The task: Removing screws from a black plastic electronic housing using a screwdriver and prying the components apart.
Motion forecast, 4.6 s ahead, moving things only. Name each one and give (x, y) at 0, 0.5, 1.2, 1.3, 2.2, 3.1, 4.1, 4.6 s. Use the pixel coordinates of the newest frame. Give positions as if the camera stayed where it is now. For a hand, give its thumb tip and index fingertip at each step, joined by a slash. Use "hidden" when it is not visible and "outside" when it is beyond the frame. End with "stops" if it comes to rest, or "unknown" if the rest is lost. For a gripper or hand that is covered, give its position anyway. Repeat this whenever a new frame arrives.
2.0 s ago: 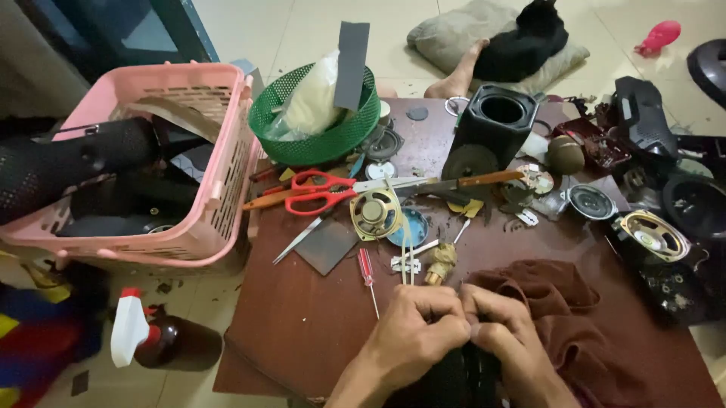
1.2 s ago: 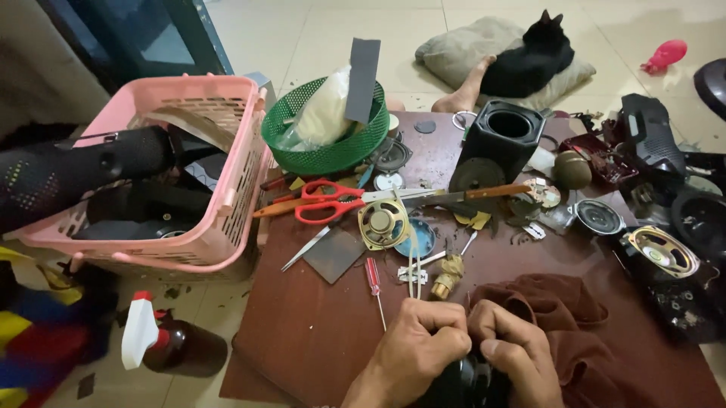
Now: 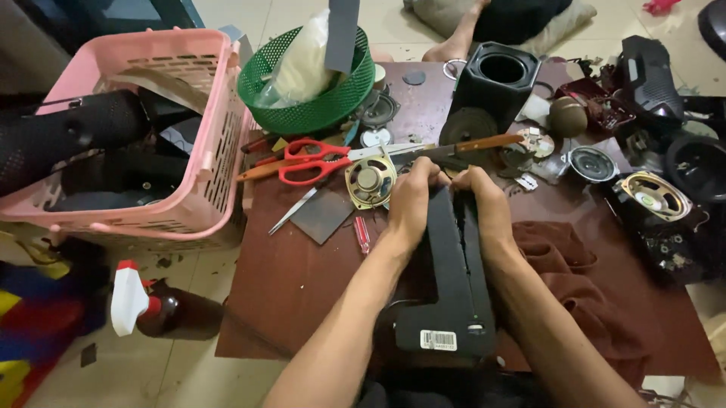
black plastic speaker housing: (451, 272) (481, 264) (449, 231) (447, 230) (450, 238) (494, 188) (511, 198) (514, 204)
small red-handled screwdriver: (363, 240) (363, 240) (363, 240) (363, 240) (363, 240) (363, 240) (371, 279) (380, 232)
left hand: (437, 166)/(455, 188) (460, 160)/(457, 172) (377, 141)/(388, 173) (376, 141)/(386, 176) (337, 132)/(355, 156) (468, 225)/(479, 225) (361, 244)/(375, 226) (384, 237)/(382, 224)
right hand: (461, 179)/(457, 192) (461, 165)/(450, 165) (464, 238)/(455, 228) (473, 221)/(458, 227) (476, 227)/(460, 223) (542, 191)/(499, 193) (528, 216)/(516, 214) (551, 188)/(511, 205)

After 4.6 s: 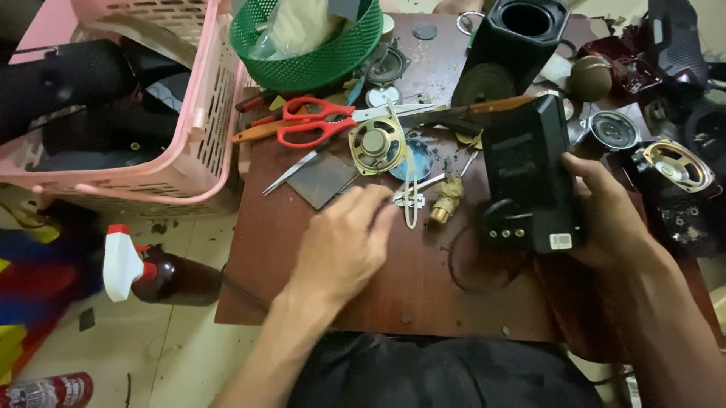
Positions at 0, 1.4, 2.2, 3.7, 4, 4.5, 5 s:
black plastic speaker housing: (531, 176) (522, 194) (528, 189) (517, 198) stops
small red-handled screwdriver: (391, 204) (453, 225) (450, 225) (447, 225) (444, 229) (442, 216) (447, 223)
left hand: (392, 209)/(390, 194) (442, 215)/(457, 225) (441, 214)/(456, 225) (447, 230)/(434, 230) (430, 217)/(450, 235) (426, 204)/(433, 227) (446, 225)/(427, 234)
right hand: (575, 158)/(527, 177) (553, 169)/(538, 187) (565, 162)/(539, 180) (550, 172)/(526, 198) (557, 170)/(531, 190) (553, 168)/(526, 187) (545, 174)/(523, 201)

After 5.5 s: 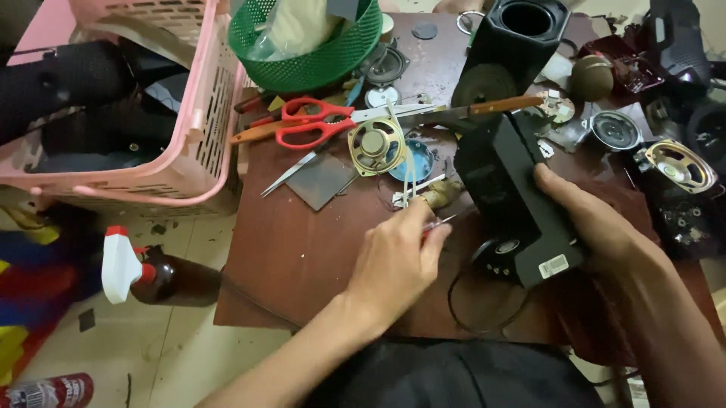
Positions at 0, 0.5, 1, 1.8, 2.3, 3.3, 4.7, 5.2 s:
black plastic speaker housing: (518, 195) (514, 194) (516, 191) (513, 189) (515, 185) (480, 189) (551, 179) (530, 188)
small red-handled screwdriver: (436, 224) (429, 223) (441, 214) (445, 218) (432, 216) (349, 220) (402, 204) (381, 221)
left hand: (441, 230)/(427, 221) (437, 222)/(428, 224) (435, 206)/(424, 226) (434, 213)/(421, 241) (451, 227)/(426, 209) (533, 206)/(475, 196) (413, 213)/(393, 193) (381, 225)/(368, 204)
right hand: (548, 172)/(525, 197) (543, 168)/(522, 195) (548, 157)/(537, 175) (551, 155)/(529, 177) (553, 153)/(522, 173) (496, 153)/(473, 176) (612, 155)/(559, 169) (580, 161)/(535, 181)

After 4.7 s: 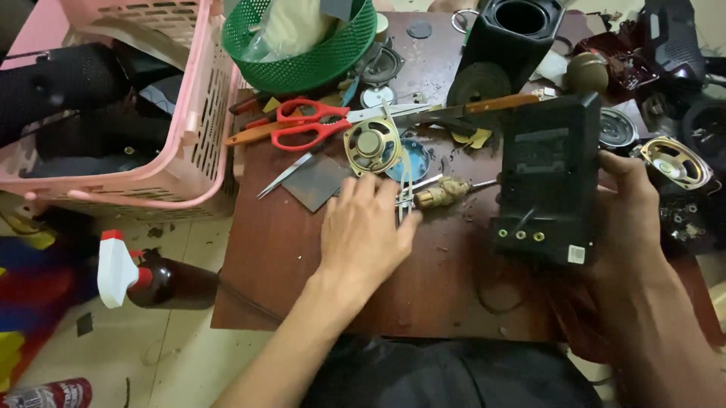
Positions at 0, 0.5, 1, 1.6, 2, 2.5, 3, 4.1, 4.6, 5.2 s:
black plastic speaker housing: (548, 179) (528, 187) (525, 189) (526, 192) (524, 194) (521, 197) (513, 201) stops
small red-handled screwdriver: (399, 205) (379, 222) (415, 206) (465, 213) (467, 214) (441, 233) (434, 223) (432, 229) (439, 225) (421, 226)
left hand: (411, 214)/(391, 195) (379, 226)/(366, 206) (409, 212)/(408, 207) (460, 223)/(451, 217) (458, 226)/(457, 227) (434, 240)/(442, 221) (422, 207)/(435, 230) (416, 213)/(424, 250) (434, 218)/(414, 231) (431, 227)/(418, 227)
right hand: (609, 154)/(556, 168) (577, 161)/(533, 181) (568, 159)/(531, 178) (567, 164)/(528, 183) (567, 163)/(525, 189) (558, 165)/(523, 197) (547, 169)/(522, 187) (544, 170)/(524, 188) (547, 167)/(520, 187) (539, 170)/(525, 189)

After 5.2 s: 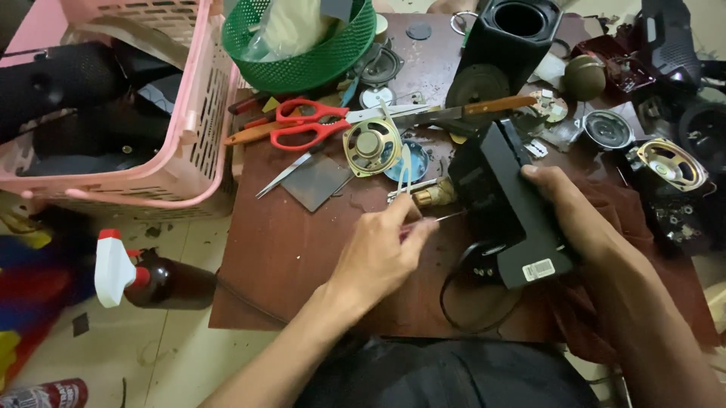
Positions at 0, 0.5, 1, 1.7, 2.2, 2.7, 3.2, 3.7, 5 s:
black plastic speaker housing: (508, 202) (510, 201) (507, 200) (508, 198) (509, 196) (506, 199) (508, 199) (510, 200) (482, 196)
small red-handled screwdriver: (420, 224) (435, 218) (428, 222) (419, 221) (430, 212) (426, 217) (431, 219) (436, 217) (355, 214)
left hand: (429, 226)/(417, 225) (429, 217)/(407, 233) (417, 206)/(403, 233) (425, 227)/(413, 221) (421, 201)/(413, 223) (418, 200)/(402, 241) (426, 213)/(401, 239) (427, 207)/(421, 209) (528, 223)/(483, 214)
right hand: (537, 170)/(522, 189) (540, 169)/(516, 183) (535, 167)/(511, 187) (537, 166)/(508, 183) (541, 166)/(511, 183) (533, 166)/(510, 186) (538, 167)/(508, 184) (541, 173)/(525, 191) (502, 167)/(482, 188)

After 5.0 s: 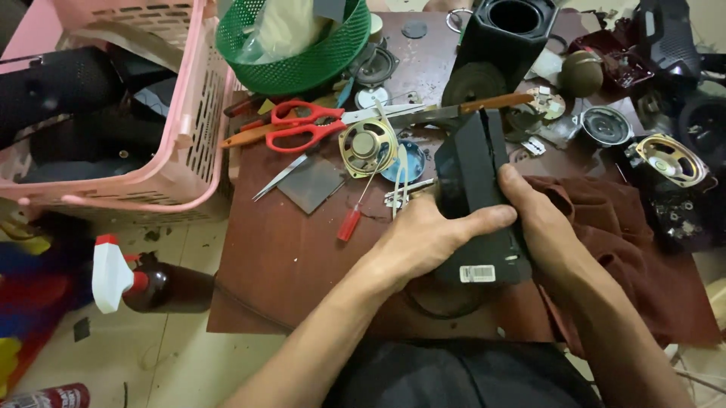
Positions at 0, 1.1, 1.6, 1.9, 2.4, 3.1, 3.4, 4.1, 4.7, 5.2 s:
black plastic speaker housing: (482, 195) (495, 183) (519, 172) (527, 171) (529, 168) (534, 180) (539, 167) (543, 128) (496, 158) (517, 150)
small red-handled screwdriver: (354, 214) (354, 214) (374, 198) (386, 199) (411, 200) (442, 177) (488, 153) (444, 118) (452, 162) (458, 203)
tool with yellowish wrapped handle: (436, 191) (436, 191) (436, 191) (450, 188) (382, 179) (338, 189) stops
left hand: (526, 220)/(483, 213) (495, 200)/(482, 202) (378, 214)/(364, 209) (426, 194)/(423, 174) (383, 188)/(367, 179) (448, 173)/(437, 160) (484, 158)/(468, 138) (497, 152)/(465, 119) (410, 186)/(400, 162) (453, 218)/(445, 214)
right hand: (502, 166)/(483, 187) (510, 185)/(498, 175) (543, 163)/(542, 152) (554, 150)/(539, 155) (499, 212)/(466, 232) (556, 194)/(497, 209) (558, 214)/(540, 205) (598, 182)/(594, 172) (535, 171)/(523, 167) (534, 183)/(569, 169)

